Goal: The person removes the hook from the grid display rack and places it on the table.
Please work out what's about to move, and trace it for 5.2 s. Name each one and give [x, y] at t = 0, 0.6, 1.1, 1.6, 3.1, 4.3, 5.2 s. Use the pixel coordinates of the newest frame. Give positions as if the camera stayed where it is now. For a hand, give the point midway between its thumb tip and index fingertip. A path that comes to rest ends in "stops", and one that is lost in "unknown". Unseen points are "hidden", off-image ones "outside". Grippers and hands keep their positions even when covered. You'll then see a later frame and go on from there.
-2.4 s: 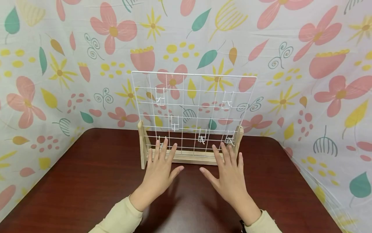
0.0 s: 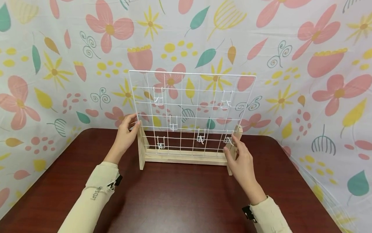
right hand: [234, 142] [236, 143] [237, 142] [237, 142] [238, 138] [238, 142] [233, 150]

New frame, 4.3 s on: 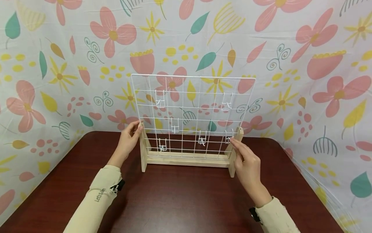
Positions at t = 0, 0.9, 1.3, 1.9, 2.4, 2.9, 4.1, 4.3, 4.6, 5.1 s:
white metal display hook: [229, 137] [223, 144] [221, 148] [218, 155] [216, 161] [214, 167] [214, 175] [214, 175] [214, 177] [214, 179]
right hand: [238, 143] [234, 152] [232, 155] [229, 162] [229, 167] [226, 172] [224, 182] [225, 183] [222, 185] [225, 190]

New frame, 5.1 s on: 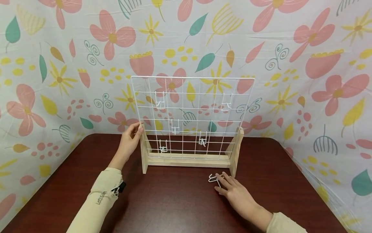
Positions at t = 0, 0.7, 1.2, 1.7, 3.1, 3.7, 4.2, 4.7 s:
right hand: [227, 190] [222, 190] [222, 191] [222, 191] [227, 154] [229, 136] [233, 122] [235, 110]

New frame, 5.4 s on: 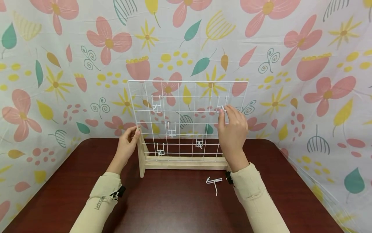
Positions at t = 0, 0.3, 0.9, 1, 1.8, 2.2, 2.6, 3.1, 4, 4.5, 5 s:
white metal display hook: [222, 106] [222, 106] [222, 106] [222, 105] [223, 102] [223, 101] [226, 101] [227, 106] [217, 118] [212, 123] [207, 129]
right hand: [229, 108] [229, 108] [228, 107] [228, 106] [228, 104] [229, 102] [232, 103] [234, 107] [224, 120] [218, 126] [214, 133]

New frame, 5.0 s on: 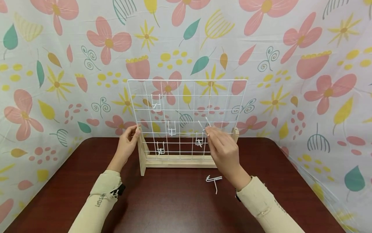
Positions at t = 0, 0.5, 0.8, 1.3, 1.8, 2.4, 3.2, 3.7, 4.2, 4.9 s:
white metal display hook: [206, 127] [200, 134] [197, 138] [194, 145] [194, 151] [195, 158] [194, 167] [193, 170] [193, 172] [194, 175]
right hand: [213, 132] [207, 139] [204, 144] [201, 152] [201, 159] [203, 164] [202, 173] [200, 176] [199, 178] [200, 181]

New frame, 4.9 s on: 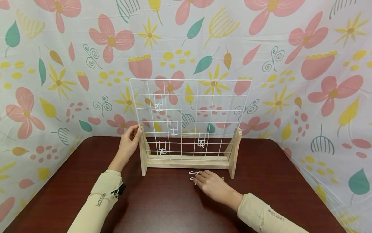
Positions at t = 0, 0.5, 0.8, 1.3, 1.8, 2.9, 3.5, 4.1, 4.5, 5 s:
right hand: [202, 182] [202, 183] [201, 184] [200, 189] [200, 191] [202, 189] [207, 170] [212, 153] [210, 148] [207, 145]

